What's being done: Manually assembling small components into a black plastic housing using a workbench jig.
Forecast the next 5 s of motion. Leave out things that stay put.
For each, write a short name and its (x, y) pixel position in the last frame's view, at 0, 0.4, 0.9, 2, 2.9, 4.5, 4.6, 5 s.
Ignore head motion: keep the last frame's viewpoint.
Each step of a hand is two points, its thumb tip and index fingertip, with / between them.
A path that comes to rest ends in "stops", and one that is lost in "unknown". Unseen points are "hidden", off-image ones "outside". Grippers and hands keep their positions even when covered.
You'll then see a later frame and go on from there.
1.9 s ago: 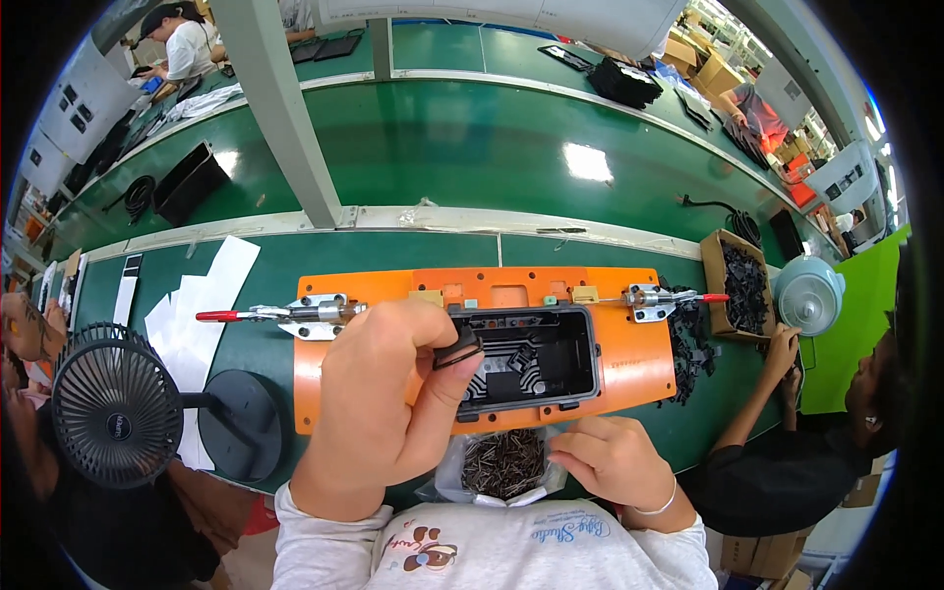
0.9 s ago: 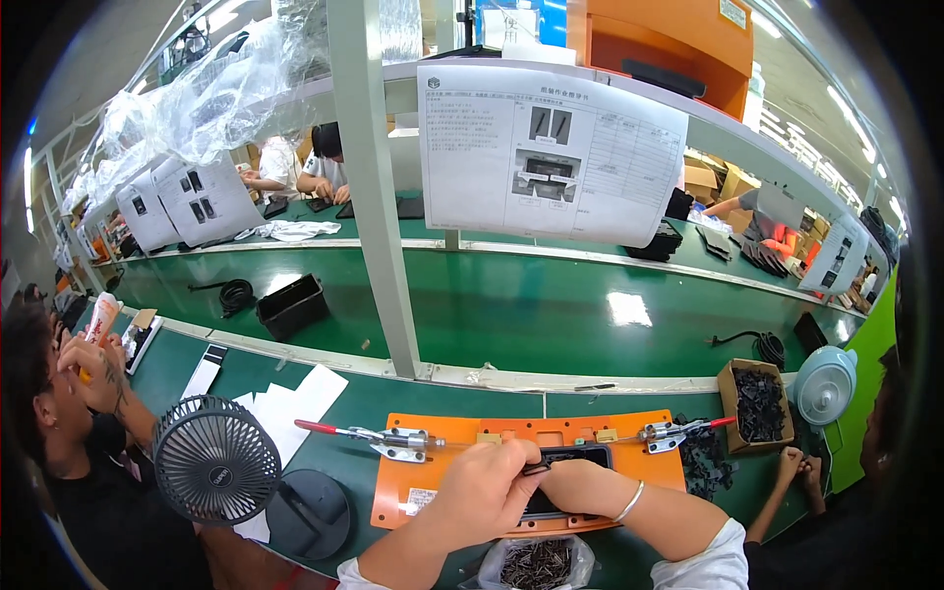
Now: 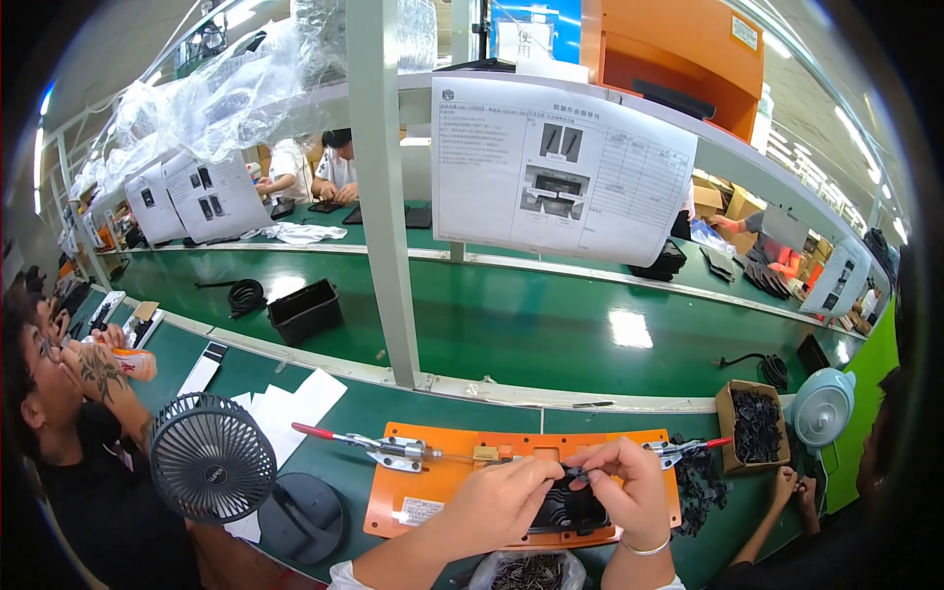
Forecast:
small black plastic latch: (562, 475) (557, 492) (558, 501) hidden hidden hidden hidden hidden
small black plastic latch: (580, 481) (577, 489) (577, 496) (585, 501) hidden hidden hidden hidden
left hand: (548, 484)/(559, 473) (567, 506)/(561, 483) (570, 514)/(574, 487) (567, 508)/(579, 482) (566, 505)/(577, 489) (555, 506)/(558, 488) stops
right hand: (588, 472)/(586, 467) (578, 488)/(581, 480) (574, 499)/(583, 488) (585, 503)/(592, 495) (570, 518)/(577, 502) (566, 506)/(574, 492) (565, 504)/(573, 492) (563, 509)/(566, 497)

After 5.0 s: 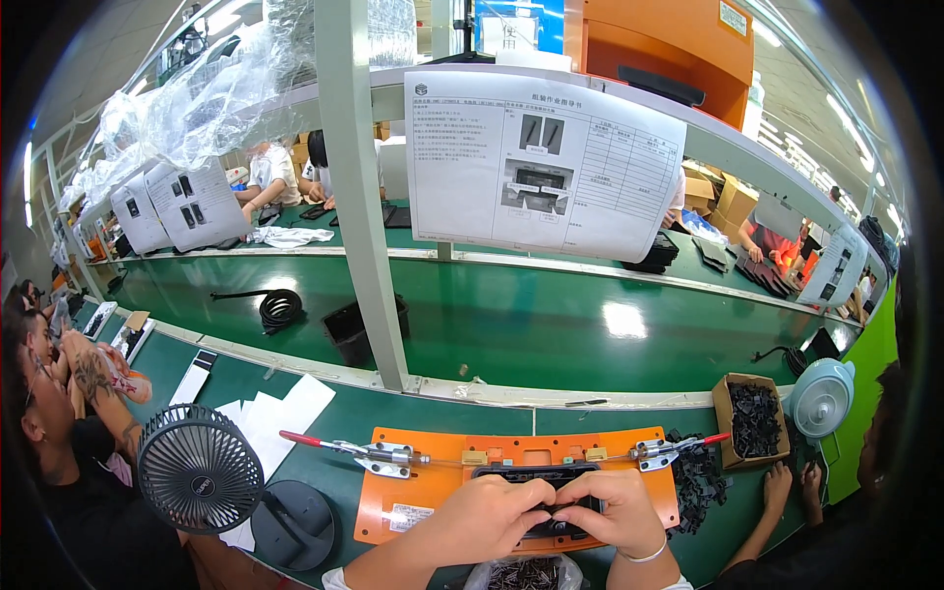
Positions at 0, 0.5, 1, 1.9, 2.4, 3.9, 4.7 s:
small black plastic latch: hidden hidden hidden hidden hidden (472, 466) (460, 443)
small black plastic latch: hidden hidden hidden hidden hidden (612, 432) (579, 453)
left hand: (546, 516)/(548, 500) (545, 527)/(549, 514) (548, 532)/(550, 516) (550, 539)/(559, 526) (549, 546)/(557, 534) (486, 476)/(485, 464) (470, 450)/(472, 433)
right hand: (555, 514)/(558, 501) (556, 525)/(557, 512) (556, 529)/(560, 519) (561, 541)/(567, 528) unknown

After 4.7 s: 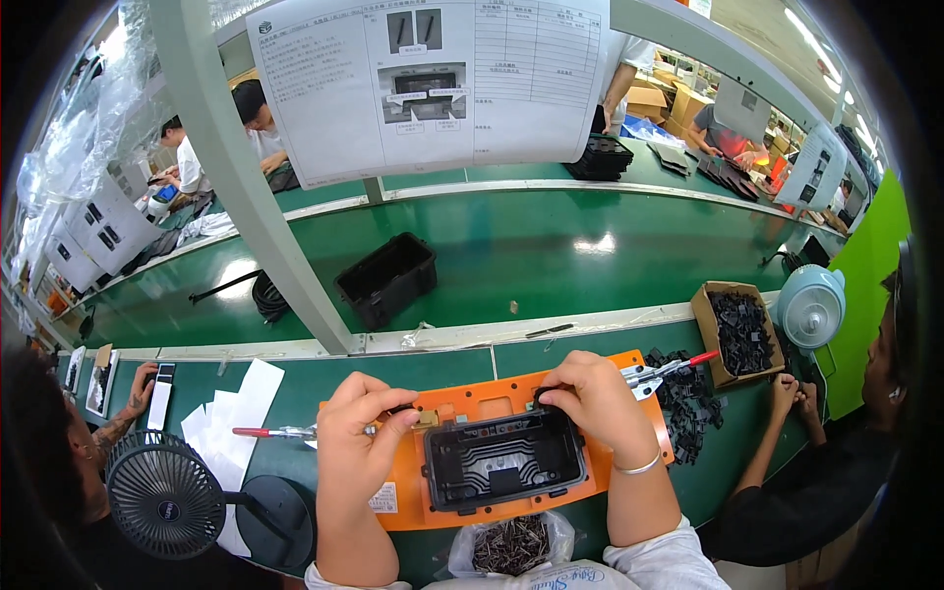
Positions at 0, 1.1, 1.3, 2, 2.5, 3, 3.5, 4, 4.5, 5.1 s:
small black plastic latch: (401, 409) (415, 412) (417, 412) (443, 404) (453, 399) (446, 409) stops
thin metal pin: hidden hidden hidden hidden hidden hidden hidden (487, 511) (412, 447) (424, 414)
left hand: (414, 414)/(411, 395) (427, 416)/(423, 402) (427, 416)/(425, 403) (448, 401)/(448, 394) (455, 405)/(452, 388) (505, 554)/(508, 540) (504, 556)/(501, 549) (471, 527)/(485, 517) (404, 449)/(405, 443) (420, 424)/(420, 415)
right hand: (548, 395)/(549, 386) (544, 402)/(550, 386) (544, 401)/(551, 387) (543, 403)/(546, 375) (542, 399)/(547, 374) (547, 536)/(547, 531) (528, 552)/(537, 547) (586, 397)/(590, 389) (569, 400)/(567, 386) (580, 406)/(561, 393)

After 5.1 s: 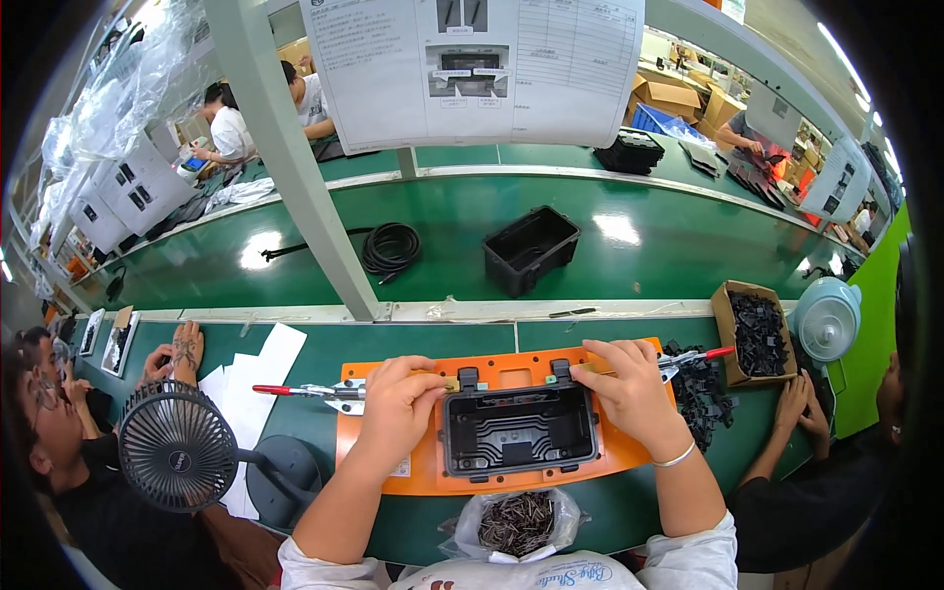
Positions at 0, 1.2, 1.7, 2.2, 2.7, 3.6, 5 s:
small black plastic latch: (561, 369) (561, 369) (561, 369) (561, 369) (561, 369) (561, 369) (602, 346)
red-handled toggle clamp lever: (271, 389) (271, 389) (271, 389) (271, 389) (327, 359) (271, 391) (271, 391)
red-handled toggle clamp lever: (720, 353) (728, 330) (665, 335) (628, 356) (629, 354) (721, 351) (721, 351)
left hand: (440, 393)/(440, 383) (425, 416)/(434, 393) (424, 416)/(433, 393) (256, 393)/(250, 393) (337, 336)/(335, 368) (413, 417)/(394, 423) (432, 458)/(429, 408)
right hand: (597, 388)/(579, 373) (741, 290)/(737, 320) (633, 326)/(650, 340) (599, 355)/(611, 330) (603, 351)/(613, 331) (624, 406)/(643, 401) (596, 412)/(608, 345)

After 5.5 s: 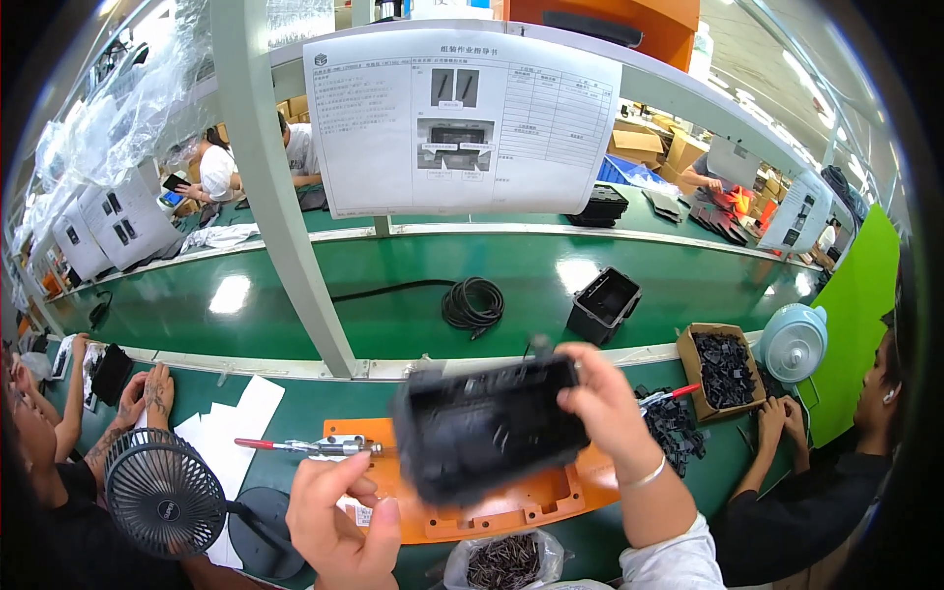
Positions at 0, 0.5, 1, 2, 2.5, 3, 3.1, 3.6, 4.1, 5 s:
black plastic housing: (491, 425) (542, 293) (606, 291) stops
black plastic housing: (605, 305) (605, 305) (628, 302) (543, 460) (505, 498) (504, 466) (510, 471) (496, 497) (508, 481) (508, 475)
left hand: (387, 504)/(361, 461) (398, 513)/(373, 475) (405, 505)/(391, 468) (516, 530)/(486, 467) (411, 494)/(405, 453) (427, 513)/(403, 473) (445, 522)/(422, 483) (460, 532)/(443, 493) (467, 536)/(453, 489) (510, 540)/(505, 515)
right hand: (563, 395)/(554, 349) (561, 299)/(560, 301) (603, 328)/(612, 320) (533, 522)/(549, 493) (527, 530)/(532, 506) (525, 511)/(516, 502) (529, 515)/(518, 507) (509, 569)/(513, 551) (501, 572)/(506, 569) (510, 526)/(510, 514)

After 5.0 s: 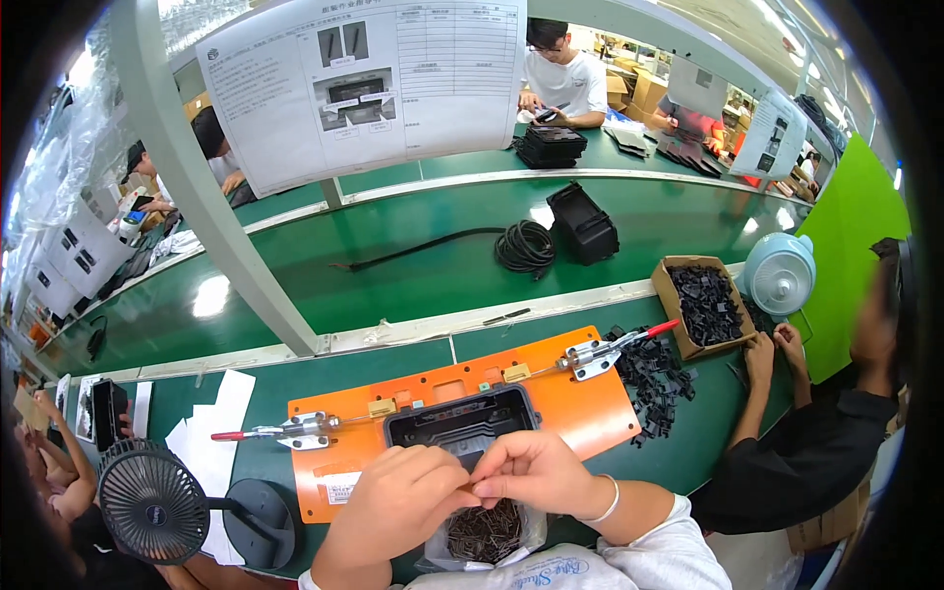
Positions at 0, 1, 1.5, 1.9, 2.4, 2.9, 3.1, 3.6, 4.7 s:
small black plastic latch: hidden hidden hidden hidden hidden hidden (654, 369) (464, 429) (399, 420)
small black plastic latch: hidden hidden hidden hidden hidden hidden (656, 374) (466, 451) (515, 373)
thin metal pin: (469, 485) (363, 417) (373, 411) (374, 410) hidden hidden hidden hidden hidden
thin metal pin: (475, 484) (513, 374) (510, 374) hidden hidden hidden hidden hidden hidden
left hand: (476, 507)/(465, 481) (361, 424)/(346, 415) (368, 421)/(355, 414) (371, 416)/(359, 411) (377, 426)/(379, 407) (372, 428)/(372, 406) (373, 425)/(371, 405) (449, 437)/(450, 419) (394, 419)/(390, 402)
right hand: (475, 492)/(473, 479) (518, 381)/(517, 368) (528, 378)/(519, 371) (553, 369)/(546, 354) (651, 379)/(659, 366) (643, 375)/(649, 365) (648, 377)/(651, 368) (473, 457)/(463, 438) (526, 365)/(522, 365)

